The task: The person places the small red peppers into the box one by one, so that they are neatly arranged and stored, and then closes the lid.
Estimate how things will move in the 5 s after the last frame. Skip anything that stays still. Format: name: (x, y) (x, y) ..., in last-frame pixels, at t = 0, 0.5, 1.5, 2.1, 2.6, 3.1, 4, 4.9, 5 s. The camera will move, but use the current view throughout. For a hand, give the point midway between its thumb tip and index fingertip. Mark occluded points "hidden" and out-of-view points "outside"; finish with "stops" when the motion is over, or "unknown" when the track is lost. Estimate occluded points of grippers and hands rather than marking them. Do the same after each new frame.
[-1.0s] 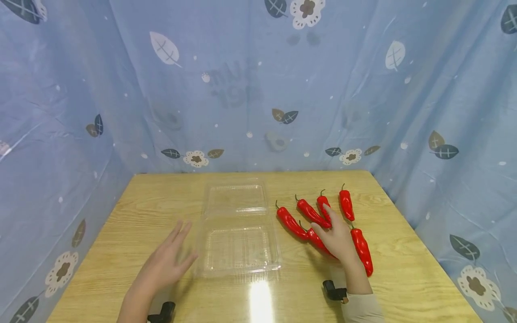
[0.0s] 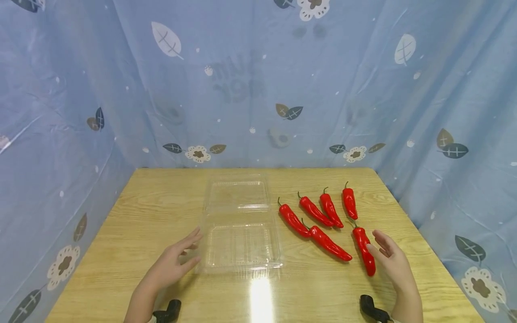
red chili pepper: (365, 250) (365, 250) (364, 248) (366, 245) (351, 239) (332, 237) (286, 230) (252, 239) (251, 240)
right hand: (374, 237) (369, 241) (365, 242) (368, 237) (352, 233) (331, 230) (284, 226) (248, 239) (247, 240)

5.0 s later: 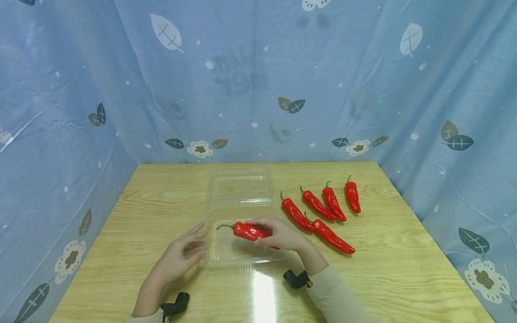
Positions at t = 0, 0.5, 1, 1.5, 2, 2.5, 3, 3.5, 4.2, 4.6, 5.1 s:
red chili pepper: (254, 234) (251, 239) (248, 245) (246, 249) stops
right hand: (250, 234) (246, 240) (244, 248) (242, 252) (242, 252) (239, 244) (246, 232) (268, 223) (317, 221) (337, 223) (341, 227)

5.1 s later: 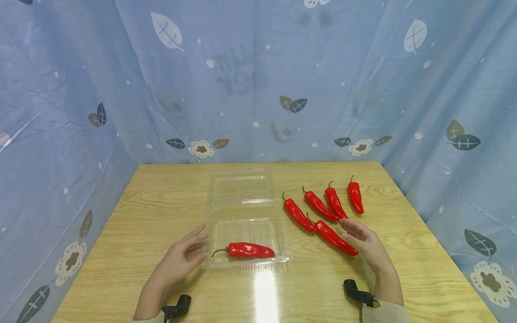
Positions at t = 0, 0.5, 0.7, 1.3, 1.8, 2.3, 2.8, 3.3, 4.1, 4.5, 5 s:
red chili pepper: (335, 239) (335, 239) (334, 238) (334, 239) (332, 238) (333, 236) (334, 236) (335, 236) (325, 230) (315, 229) (293, 223)
right hand: (344, 229) (338, 231) (336, 232) (331, 234) (330, 233) (332, 232) (332, 232) (334, 230) (324, 226) (312, 225) (292, 219)

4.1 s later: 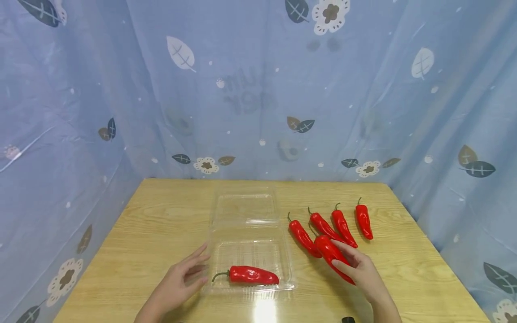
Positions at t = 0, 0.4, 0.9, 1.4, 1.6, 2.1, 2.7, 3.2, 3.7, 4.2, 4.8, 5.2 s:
red chili pepper: (334, 257) (322, 256) (300, 248) (277, 247) (266, 247) (256, 252) (253, 256) stops
right hand: (332, 252) (319, 250) (298, 243) (272, 243) (262, 244) (251, 249) (248, 256) (247, 259) (246, 260) (245, 260) (246, 251) (247, 247)

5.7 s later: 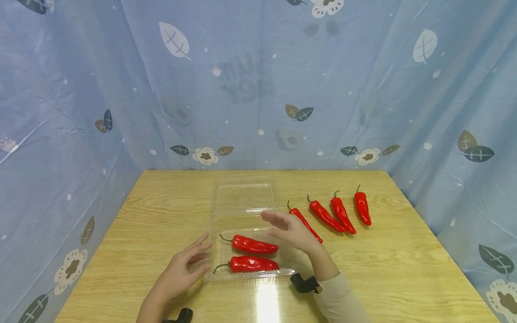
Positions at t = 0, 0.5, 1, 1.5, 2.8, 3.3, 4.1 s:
right hand: (265, 224) (295, 214) (309, 214) (308, 218) (303, 223) (305, 222) (306, 216)

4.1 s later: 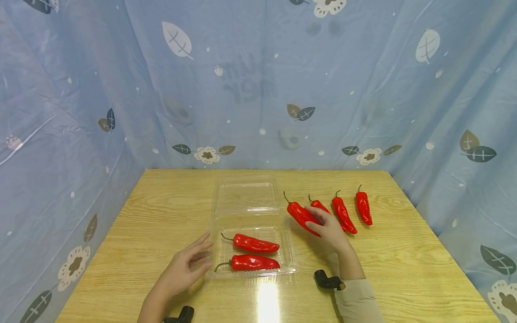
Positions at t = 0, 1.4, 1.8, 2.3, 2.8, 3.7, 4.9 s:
red chili pepper: (305, 219) (264, 227) (259, 229) (260, 234) stops
right hand: (307, 216) (264, 225) (257, 227) (257, 230) (257, 230) (277, 218) (348, 208)

